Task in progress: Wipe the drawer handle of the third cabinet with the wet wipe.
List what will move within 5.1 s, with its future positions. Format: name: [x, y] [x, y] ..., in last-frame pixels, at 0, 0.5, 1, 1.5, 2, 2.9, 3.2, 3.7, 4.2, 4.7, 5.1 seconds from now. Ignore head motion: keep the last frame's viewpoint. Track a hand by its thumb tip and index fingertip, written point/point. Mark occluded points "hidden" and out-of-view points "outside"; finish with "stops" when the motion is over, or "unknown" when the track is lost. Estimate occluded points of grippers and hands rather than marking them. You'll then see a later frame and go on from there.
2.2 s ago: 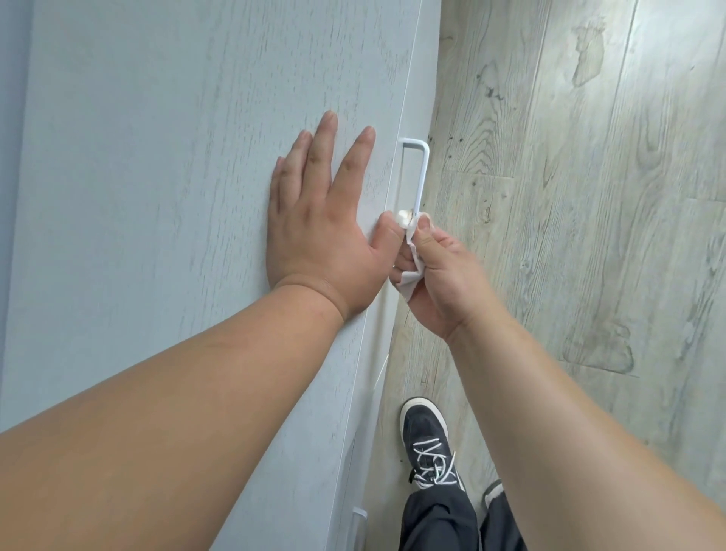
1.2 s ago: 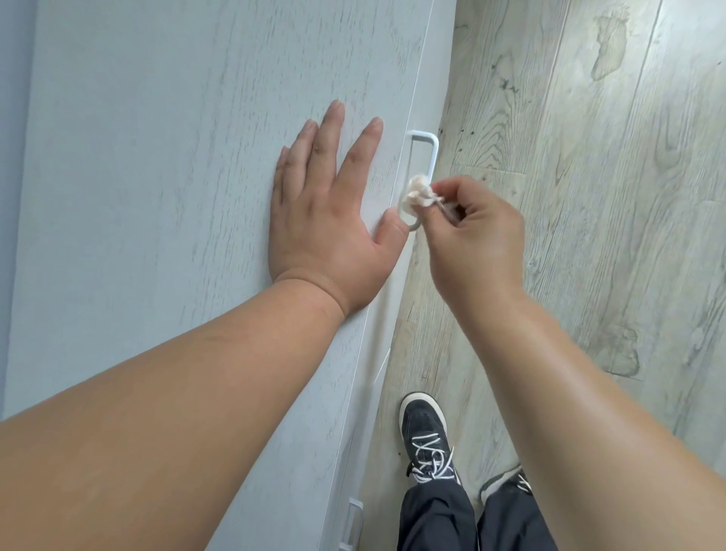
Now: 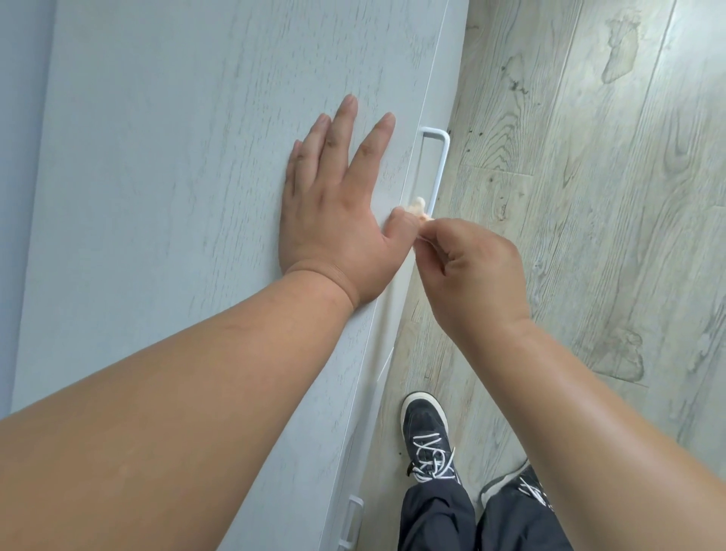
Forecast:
white wet wipe: [419, 209] [427, 236] [419, 237] [421, 237] [417, 258] [413, 226] [415, 251] [445, 234] [435, 202] [444, 148] [430, 144]
left hand: [398, 204]/[380, 116] [394, 208]/[379, 116] [393, 207]/[379, 115] [394, 207]/[379, 116] [395, 206]/[379, 115] [391, 206]/[377, 115] [392, 206]/[380, 114] [392, 206]/[377, 117] [392, 208]/[379, 118] [391, 212]/[378, 120] [405, 115]/[397, 36]
right hand: [423, 233]/[414, 237] [427, 243]/[419, 240] [404, 238]/[399, 233] [411, 230]/[409, 239] [407, 236]/[401, 219] [402, 238]/[404, 237] [415, 237]/[408, 230] [446, 205]/[427, 214] [443, 165]/[435, 183] [456, 146]/[436, 130] [437, 123]/[430, 138]

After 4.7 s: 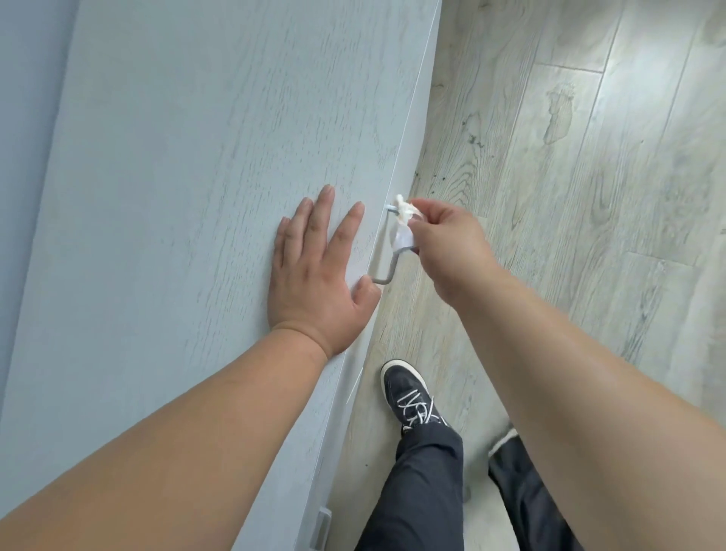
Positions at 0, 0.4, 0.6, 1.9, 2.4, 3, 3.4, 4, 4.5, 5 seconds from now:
white wet wipe: [404, 224] [393, 219] [414, 219] [392, 203] [391, 214] [392, 214] [411, 205] [410, 204] [412, 200] [417, 239]
left hand: [359, 277]/[351, 204] [372, 203]/[367, 142] stops
right hand: [413, 224]/[398, 208] [398, 204]/[393, 213] [418, 213]/[414, 236] [399, 192]/[406, 220] [403, 199]/[407, 223] [402, 205]/[411, 228] [414, 219]/[402, 233] [414, 221]/[409, 240] [412, 226]/[402, 233] [399, 252]/[390, 247]

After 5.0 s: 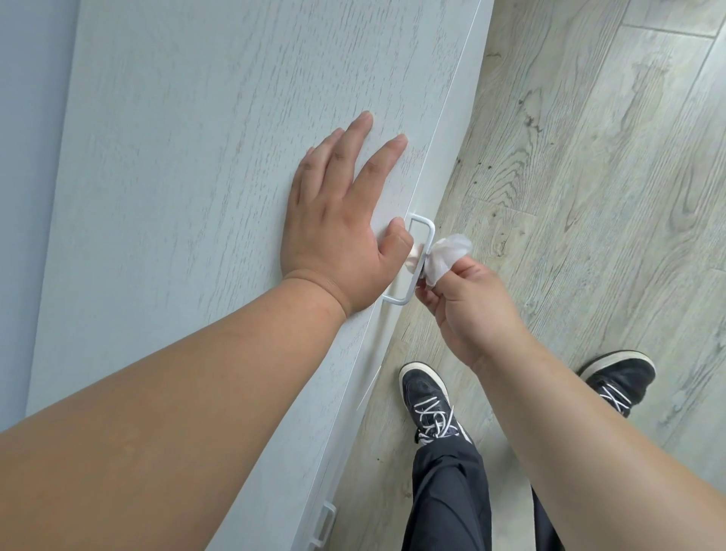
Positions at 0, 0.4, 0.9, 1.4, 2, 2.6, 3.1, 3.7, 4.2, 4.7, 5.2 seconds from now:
white wet wipe: [444, 256] [432, 249] [405, 288] [403, 289] [401, 301] [419, 250] [419, 229] [425, 239] [416, 269] [431, 243] [412, 280]
left hand: [391, 219]/[390, 139] [391, 215]/[389, 140] [347, 322]/[346, 260] [340, 350]/[329, 284] stops
right hand: [422, 268]/[410, 265] [432, 264]/[415, 272] [394, 301]/[393, 328] [390, 297]/[385, 320] [408, 303]/[401, 318] [432, 230]/[431, 240] [423, 219]/[432, 219] [431, 233]/[438, 257] [418, 264]/[425, 282] [425, 236]/[436, 254] [409, 275]/[421, 297]

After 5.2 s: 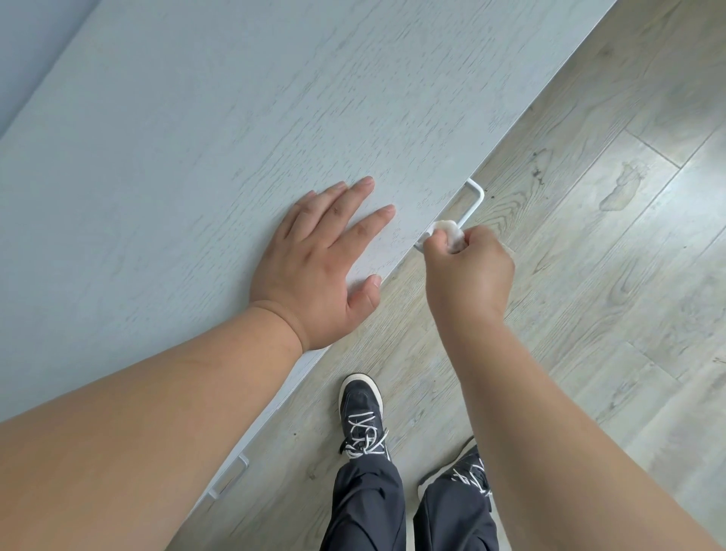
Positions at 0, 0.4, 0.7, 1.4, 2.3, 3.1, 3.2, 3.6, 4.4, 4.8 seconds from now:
white wet wipe: [448, 234] [440, 238] [432, 246] [428, 254] [426, 251] [443, 247] [426, 248] [453, 259] hidden hidden
right hand: [446, 229]/[450, 252] [441, 241]/[449, 270] [444, 259]/[438, 244] [462, 265]/[455, 269] [434, 248]/[438, 276] [452, 240]/[442, 261] [445, 261]/[439, 278] [463, 255]/[464, 250] unknown

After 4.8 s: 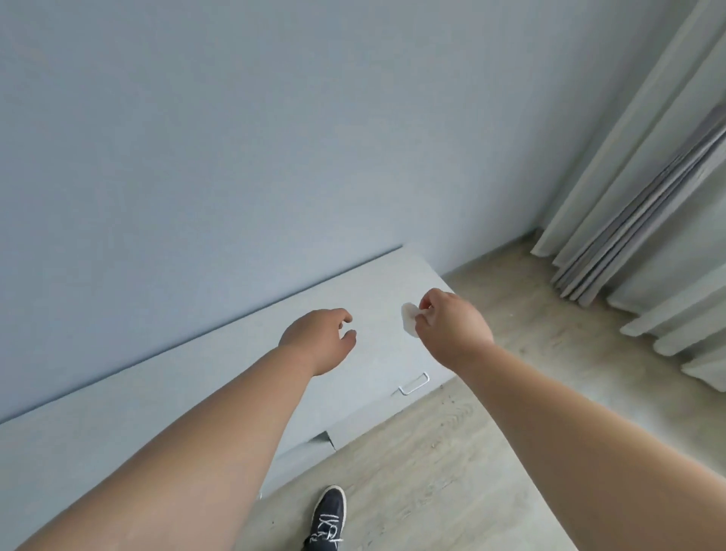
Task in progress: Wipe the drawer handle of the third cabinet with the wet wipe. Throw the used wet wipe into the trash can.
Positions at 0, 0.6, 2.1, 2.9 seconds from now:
white wet wipe: [411, 318] [213, 491] hidden outside
left hand: [352, 328]/[349, 318] outside/[130, 527] unknown
right hand: [425, 312]/[424, 309] [225, 471]/[225, 467] unknown

